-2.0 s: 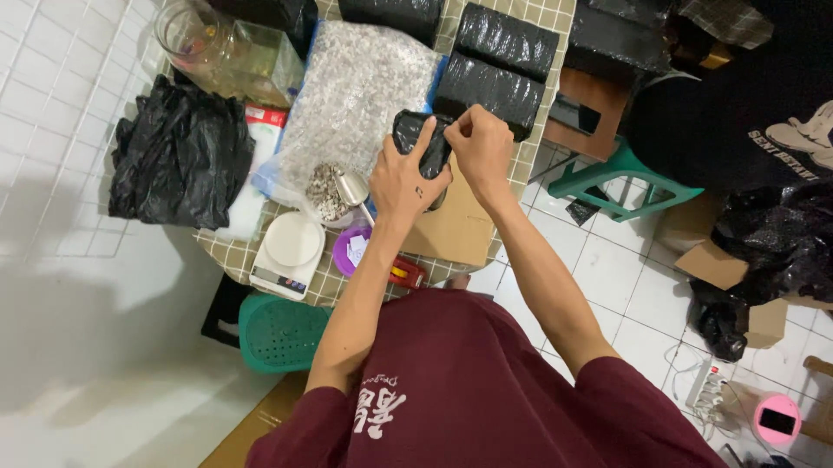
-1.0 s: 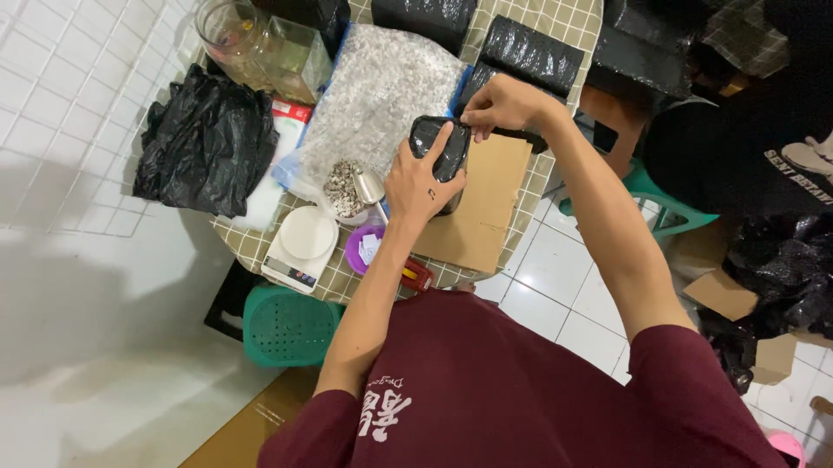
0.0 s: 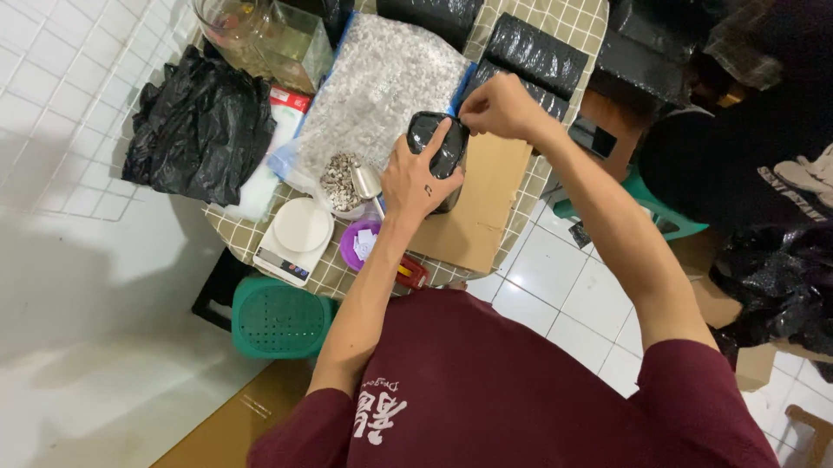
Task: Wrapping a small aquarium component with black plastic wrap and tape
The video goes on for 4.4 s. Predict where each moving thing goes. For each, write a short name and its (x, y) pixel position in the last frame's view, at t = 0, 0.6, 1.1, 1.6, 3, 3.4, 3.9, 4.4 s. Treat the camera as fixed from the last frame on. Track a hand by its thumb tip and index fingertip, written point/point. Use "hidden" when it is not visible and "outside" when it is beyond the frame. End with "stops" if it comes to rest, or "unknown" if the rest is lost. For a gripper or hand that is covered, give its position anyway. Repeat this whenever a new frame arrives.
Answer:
black plastic-wrapped package: (437, 149) (438, 152) (446, 167) (463, 161) (453, 154) (457, 157) (454, 165) (457, 167)
left hand: (457, 169)/(447, 120) (468, 176)/(443, 112) (428, 175)/(397, 150) (479, 190)/(460, 127) (470, 178)/(467, 137) (475, 177)/(471, 142) (468, 186)/(469, 155) (470, 187)/(471, 157)
right hand: (464, 116)/(462, 125) (457, 123)/(459, 120) (488, 154)/(491, 154) (480, 171)/(484, 173) (472, 141)/(474, 135) (472, 123)/(471, 125) (472, 132)/(476, 138) (478, 138)/(481, 139)

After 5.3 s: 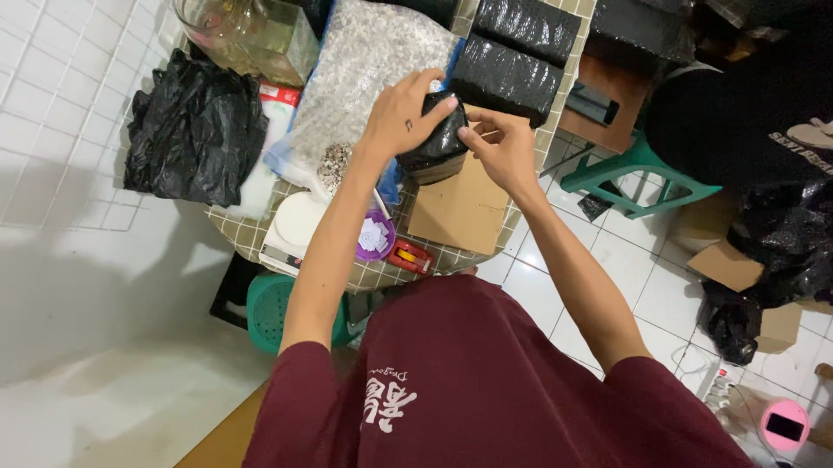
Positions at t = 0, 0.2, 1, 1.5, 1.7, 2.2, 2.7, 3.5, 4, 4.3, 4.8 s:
black plastic-wrapped package: (436, 140) (429, 144) (420, 130) (422, 130) (429, 133) (433, 137) (433, 140) (436, 134) (433, 133) (449, 116) (436, 120)
left hand: (454, 98)/(445, 76) (458, 103)/(453, 99) (391, 106)/(386, 94) (388, 131)/(377, 109) (394, 139)/(383, 112) (394, 143)/(390, 113) (398, 149)/(393, 123) (395, 145)/(382, 120) (397, 139)/(380, 130) (410, 141)/(403, 118) (392, 176)/(367, 160)
right hand: (461, 129)/(464, 118) (459, 131)/(458, 123) (449, 114)/(456, 114) (453, 116)/(459, 118) (455, 119)/(461, 121) (464, 129)/(471, 131) (462, 135)/(471, 135) (469, 123)/(472, 123) (413, 184)/(478, 123) (401, 141)/(486, 114) (471, 129)/(501, 114)

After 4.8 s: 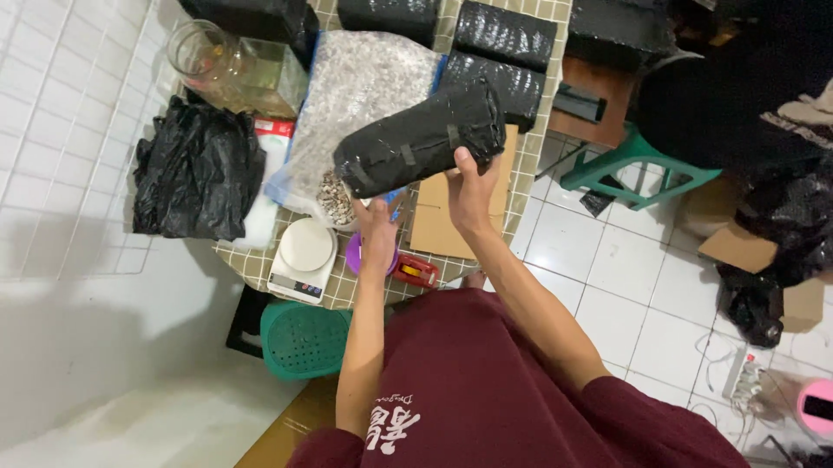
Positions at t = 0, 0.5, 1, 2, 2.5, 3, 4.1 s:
black plastic-wrapped package: (420, 138) (424, 151) (459, 149) (473, 145) (478, 144) (481, 147) (481, 140)
left hand: (383, 196)/(360, 182) (423, 200)/(367, 174) (454, 191)/(443, 185) (454, 173)/(456, 176) (456, 180)/(466, 174) (466, 184)/(473, 174) (478, 175)/(464, 173)
right hand: (455, 143)/(483, 125) (497, 151)/(439, 155) (497, 160)/(452, 192) (499, 166)/(506, 157) (502, 164)/(505, 156) (503, 166)/(501, 170) (501, 151)/(510, 150)

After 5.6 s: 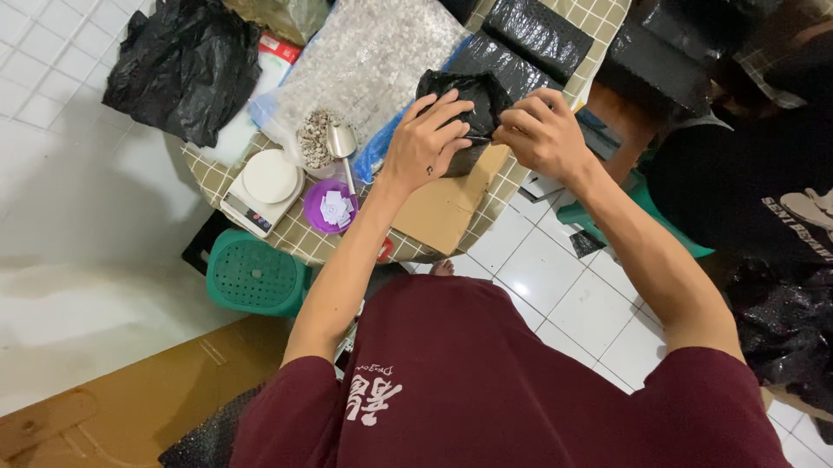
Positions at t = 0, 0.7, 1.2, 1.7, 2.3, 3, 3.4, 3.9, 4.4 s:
black plastic-wrapped package: (465, 114) (462, 113) (461, 110) (445, 99) (447, 94) stops
left hand: (468, 135)/(461, 136) (483, 145)/(477, 124) (480, 151)/(484, 125) (449, 137)/(444, 122) (447, 132)/(447, 129) (448, 134)/(449, 134) (461, 131)/(455, 120) (472, 135)/(453, 121) (462, 125)/(462, 111)
right hand: (491, 125)/(500, 134) (504, 123)/(510, 120) (497, 129)/(505, 117) (479, 116)/(471, 105) (468, 101)/(477, 108) (470, 115)/(474, 124) (464, 119)/(478, 118) (473, 124)/(485, 117) (478, 99)/(476, 109)

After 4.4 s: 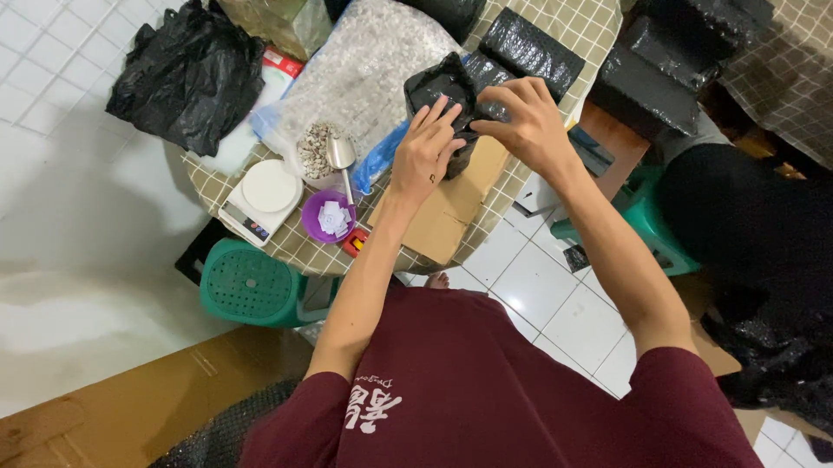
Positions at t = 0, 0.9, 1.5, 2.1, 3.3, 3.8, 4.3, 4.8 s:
left hand: (462, 138)/(461, 125) (468, 131)/(459, 129) (477, 129)/(460, 131) (476, 129)/(462, 134) (454, 157)/(401, 91) (454, 153)/(403, 93) (454, 151)/(397, 95) (451, 149)/(397, 96)
right hand: (477, 114)/(475, 123) (487, 111)/(490, 105) (473, 106)/(483, 107) (491, 111)/(498, 111) (462, 130)/(460, 144) (461, 113)/(465, 122) (456, 111)/(465, 120) (461, 120)/(463, 123)

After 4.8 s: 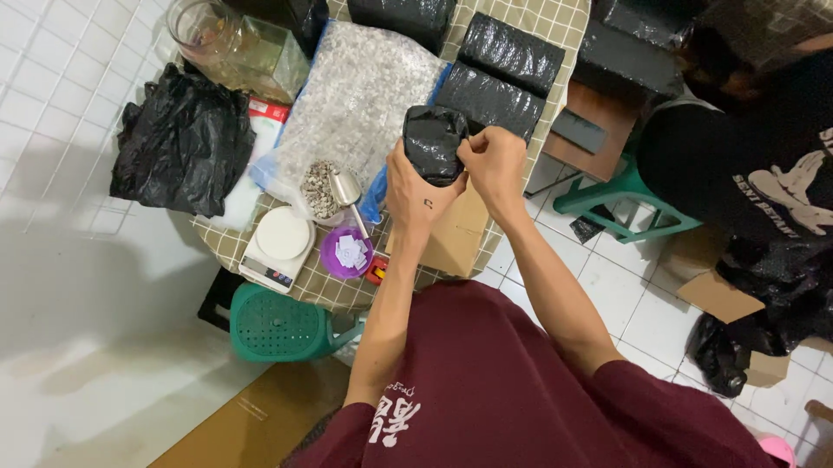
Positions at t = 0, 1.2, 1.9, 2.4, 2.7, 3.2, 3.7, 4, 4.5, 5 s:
black plastic-wrapped package: (435, 144) (443, 167) stops
left hand: (464, 178)/(402, 138) (462, 199)/(418, 153) (455, 200)/(417, 154) (456, 205)/(412, 156) (471, 203)/(411, 153) (468, 187)/(415, 155) stops
right hand: (466, 145)/(469, 148) (470, 164)/(476, 172) (478, 166)/(479, 171) (475, 169)/(474, 159) (471, 166)/(474, 150) (466, 156)/(471, 151) (467, 148)/(477, 159) (474, 154)/(477, 156) (473, 152)/(477, 151) (473, 169)/(470, 153)

